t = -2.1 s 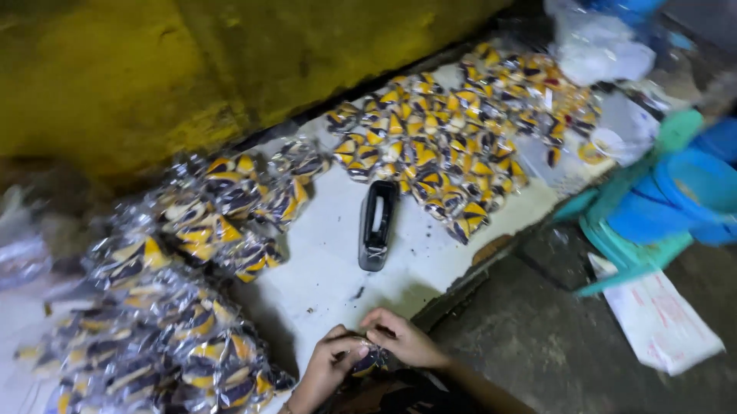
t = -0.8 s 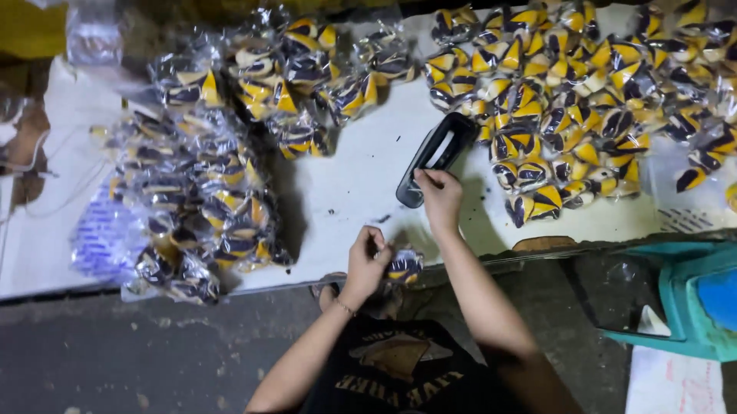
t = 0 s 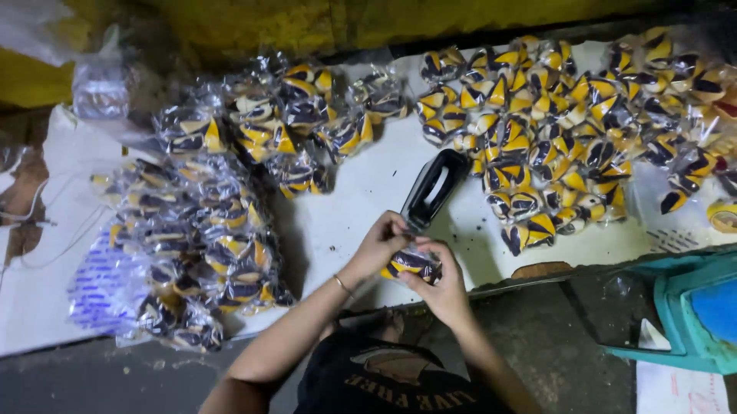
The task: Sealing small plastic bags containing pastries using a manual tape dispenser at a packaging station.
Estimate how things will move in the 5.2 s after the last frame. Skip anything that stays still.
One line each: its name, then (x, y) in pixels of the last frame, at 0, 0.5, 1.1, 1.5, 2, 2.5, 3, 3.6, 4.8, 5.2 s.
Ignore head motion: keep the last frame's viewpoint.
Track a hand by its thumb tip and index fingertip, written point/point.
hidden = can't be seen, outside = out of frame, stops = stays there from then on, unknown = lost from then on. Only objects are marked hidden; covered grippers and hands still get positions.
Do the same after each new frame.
clear bag of yellow-purple pastries: (412, 265) (558, 138) (597, 152) stops
clear bag of yellow-purple pastries: hidden (347, 79) (393, 63) (438, 224) (428, 260) (401, 305) (362, 320) (390, 337) (413, 281) (414, 259)
left hand: (406, 235)/(402, 225) (352, 76)/(338, 62) (387, 33)/(398, 21) (394, 175)/(420, 157) (442, 258)/(433, 232) (404, 274)/(410, 273) (374, 309)/(374, 307) (391, 331)/(393, 323) (399, 259)/(393, 255) (404, 246)/(399, 247)
right hand: (406, 273)/(419, 249) (536, 137)/(579, 123) (450, 145)/(471, 114) (511, 192)/(490, 190) (519, 247)/(491, 223) (400, 289)/(406, 265) (390, 303)/(388, 296) (399, 329)/(397, 323) (417, 260)/(421, 258) (417, 248)/(430, 228)

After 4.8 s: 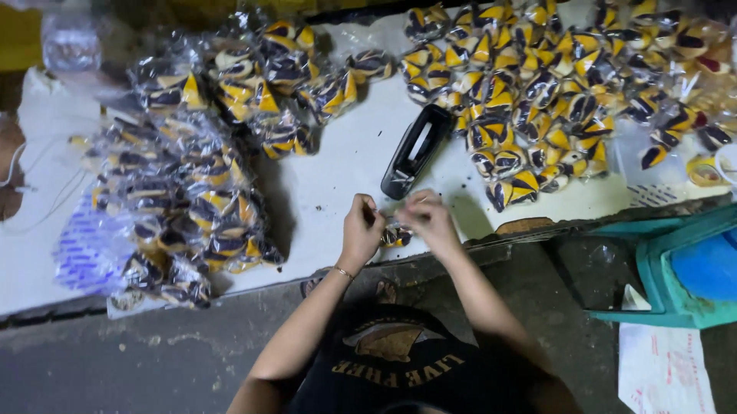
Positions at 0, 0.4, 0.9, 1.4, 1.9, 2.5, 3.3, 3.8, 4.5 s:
clear bag of yellow-purple pastries: (395, 233) (393, 206) (393, 147) hidden hidden hidden hidden hidden hidden
clear bag of yellow-purple pastries: (368, 63) (368, 63) (368, 63) (421, 57) (396, 259) (387, 289) (390, 284) (348, 284) (371, 273)
left hand: (381, 213)/(375, 208) (384, 194)/(378, 194) (374, 100)/(365, 79) (400, 47)/(399, 48) (407, 220)/(402, 233) (408, 264)/(410, 267) (391, 280)/(397, 275) (359, 269)/(358, 246) (367, 253)/(362, 250)
right hand: (399, 212)/(402, 211) (396, 196)/(409, 176) (390, 162)/(404, 140) (412, 112)/(449, 86) (400, 246)/(399, 238) (397, 286)/(399, 284) (402, 255)/(407, 240) (364, 272)/(367, 265) (376, 251)/(384, 260)

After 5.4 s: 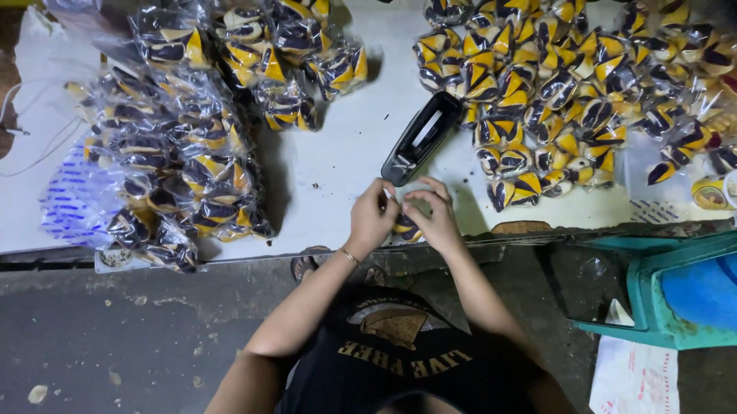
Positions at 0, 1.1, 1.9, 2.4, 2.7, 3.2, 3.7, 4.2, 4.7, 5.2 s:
clear bag of yellow-purple pastries: (289, 109) (328, 122) (348, 244) (377, 279) (390, 286) (382, 258) (369, 217) (343, 201) (344, 191) (438, 58)
clear bag of yellow-purple pastries: (174, 47) (174, 47) (174, 47) (174, 47) (174, 47) (174, 47) (174, 47) (174, 47) (180, 57) (239, 73)
left hand: (396, 204)/(395, 198) (313, 119)/(313, 115) (356, 244)/(357, 242) (394, 275)/(387, 258) (386, 284)/(388, 279) (370, 241)/(365, 236) (357, 206)/(351, 195) (329, 213)/(329, 210) (156, 40)/(138, 48) (221, 48)/(200, 36)
right hand: (404, 206)/(405, 200) (332, 127)/(362, 103) (378, 231)/(378, 214) (391, 270)/(388, 261) (396, 282)/(396, 279) (404, 209)/(418, 197) (390, 187)/(395, 182) (349, 191)/(357, 176) (349, 198)/(370, 174) (426, 66)/(439, 46)

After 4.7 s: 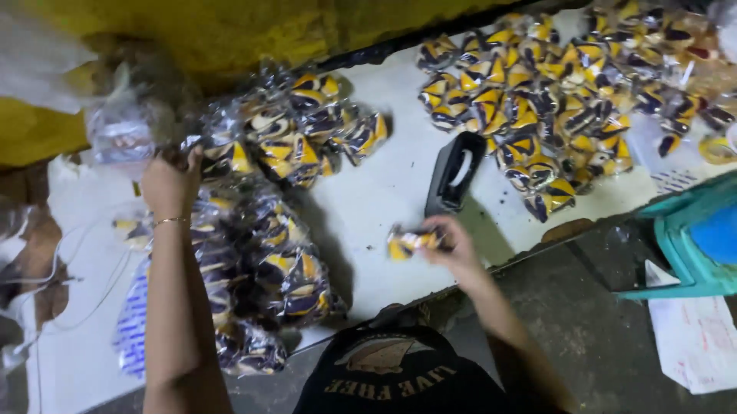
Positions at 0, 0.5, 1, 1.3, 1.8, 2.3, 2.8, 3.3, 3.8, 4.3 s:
clear bag of yellow-purple pastries: (416, 241) (471, 101) hidden hidden hidden hidden hidden hidden hidden hidden
clear bag of yellow-purple pastries: (219, 159) (305, 165) (464, 249) (484, 254) (449, 272) (406, 307) (420, 310) (451, 308) (461, 280) (455, 262)
left hand: (198, 151)/(181, 162) (290, 150)/(274, 146) (468, 227)/(460, 216) (479, 227)/(479, 231) (431, 235)/(434, 246) (418, 299)/(416, 293) (434, 300)/(433, 291) (453, 297)/(446, 295) (441, 268)/(435, 264) (447, 253)/(445, 251)
right hand: (422, 247)/(433, 219) (458, 110)/(467, 90) (472, 222)/(469, 222) (501, 223)/(491, 229) (452, 271)/(453, 261) (423, 284)/(417, 273) (430, 299)/(432, 286) (454, 293)/(457, 300) (444, 193)/(448, 191) (456, 253)/(457, 245)

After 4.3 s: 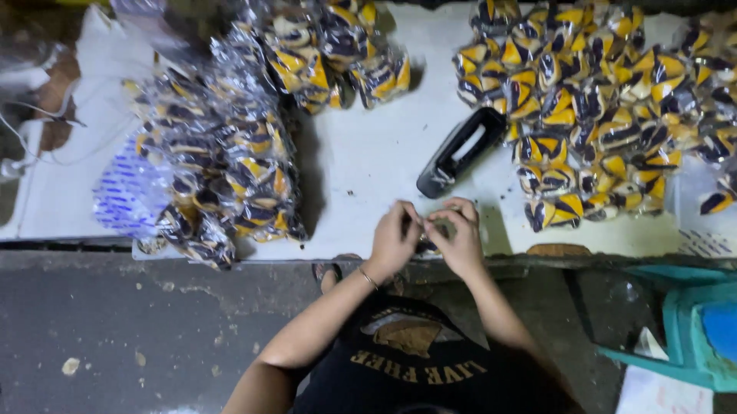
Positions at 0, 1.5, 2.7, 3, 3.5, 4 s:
clear bag of yellow-purple pastries: hidden (364, 234) (421, 305) (419, 270) (403, 220) (374, 197)
left hand: (417, 223)/(416, 221) (379, 211)/(379, 209) (419, 292)/(417, 293) (409, 249)/(403, 241) (393, 200)/(391, 191) (374, 170)/(379, 168)
right hand: (428, 227)/(432, 220) (373, 231)/(370, 226) (426, 286)/(425, 289) (440, 203)/(450, 198) (430, 193)/(433, 195) (368, 200)/(390, 182)

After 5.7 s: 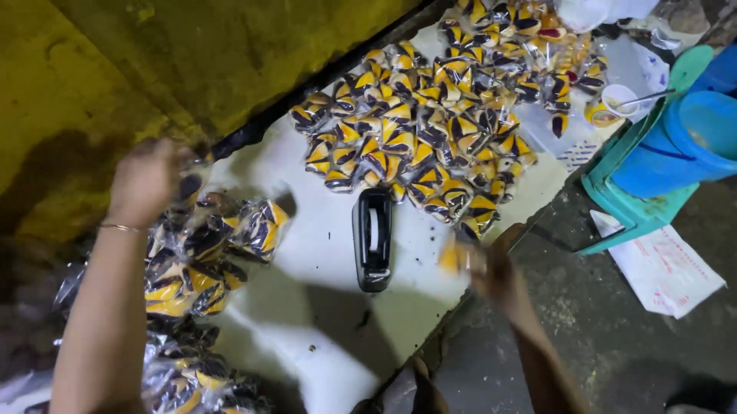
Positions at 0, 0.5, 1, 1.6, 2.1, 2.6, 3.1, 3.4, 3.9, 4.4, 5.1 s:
clear bag of yellow-purple pastries: (184, 184) (394, 312) (432, 367) (422, 396) (395, 409) (389, 393) (395, 346) (403, 324) (428, 321) (457, 126) hidden
clear bag of yellow-purple pastries: (207, 236) (207, 236) (207, 236) (207, 236) (207, 236) (207, 236) (207, 236) (207, 236) (207, 236) (204, 239) (316, 282)
left hand: (186, 165)/(185, 157) (447, 287)/(447, 287) (429, 342)/(414, 342) (418, 391)/(422, 386) (389, 397)/(394, 388) (380, 382)/(384, 384) (373, 337)/(362, 325) (381, 321)/(370, 312) (412, 312)/(403, 309) (236, 260)/(205, 248) (287, 264)/(293, 251)
right hand: (469, 274)/(477, 250) (411, 303)/(401, 274) (437, 363)/(431, 359) (433, 368)/(413, 353) (389, 401)/(399, 388) (386, 379)/(391, 379) (372, 262)/(378, 258) (390, 291)/(393, 285) (422, 322)/(421, 307) (447, 148)/(457, 136) (305, 305)/(311, 263)

